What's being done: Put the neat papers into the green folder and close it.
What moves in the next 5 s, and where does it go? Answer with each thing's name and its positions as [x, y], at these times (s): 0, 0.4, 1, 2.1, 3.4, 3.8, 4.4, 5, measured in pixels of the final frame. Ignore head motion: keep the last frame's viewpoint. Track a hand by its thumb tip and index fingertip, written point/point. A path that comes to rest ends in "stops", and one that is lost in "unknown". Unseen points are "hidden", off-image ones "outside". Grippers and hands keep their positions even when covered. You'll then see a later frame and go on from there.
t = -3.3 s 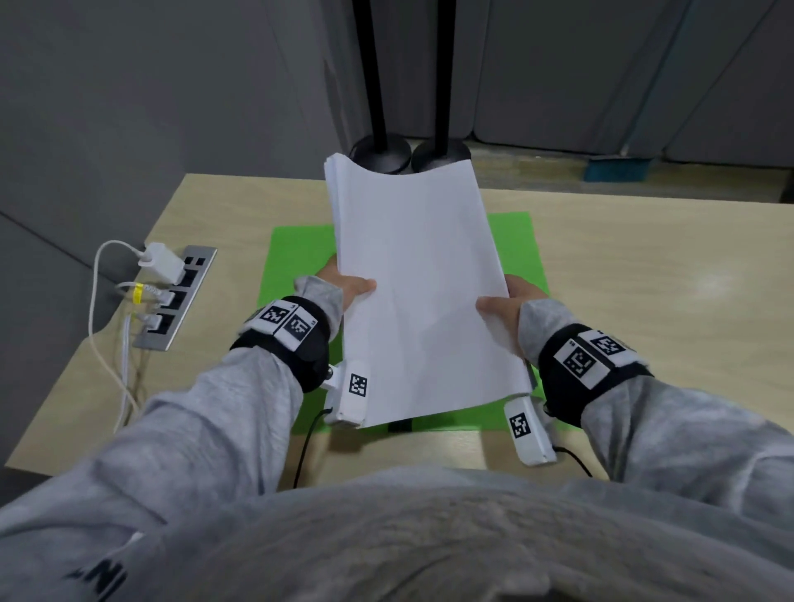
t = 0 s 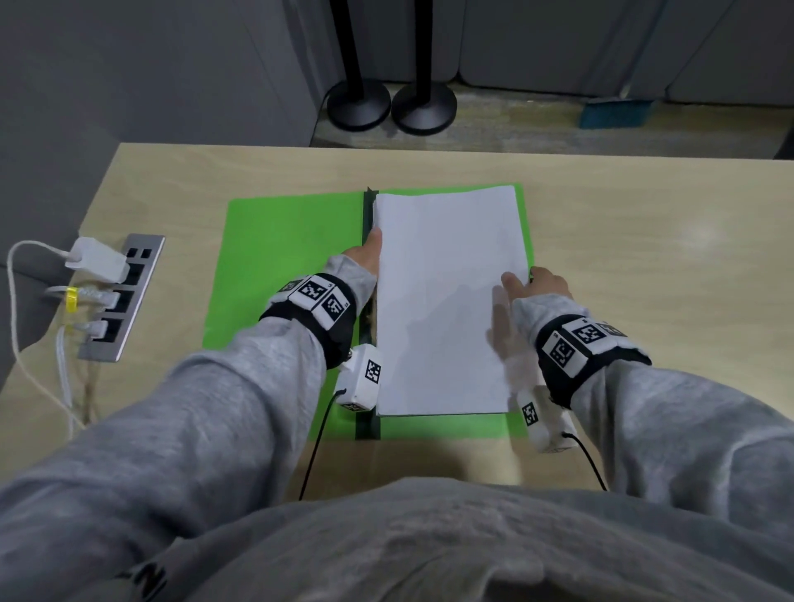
green folder: [368, 310] [368, 310] [368, 310] [368, 310] [368, 310] [368, 312] [368, 315] [441, 299]

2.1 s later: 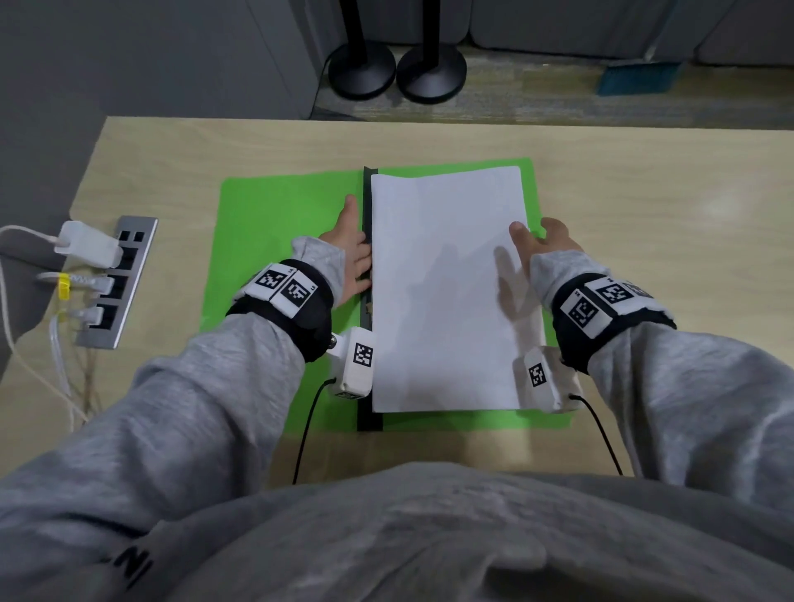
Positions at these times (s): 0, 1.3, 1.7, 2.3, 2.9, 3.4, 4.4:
green folder: [370, 298] [370, 298] [370, 300] [369, 303] [446, 290] [460, 284] [345, 259]
left hand: [352, 191]/[365, 236] [269, 299]/[254, 349] unknown
right hand: [518, 220]/[547, 223] [547, 302]/[558, 304] [537, 304]/[558, 302] [539, 306]/[560, 303] [594, 325]/[604, 326] [557, 351]/[581, 309] [385, 345]/[408, 284]

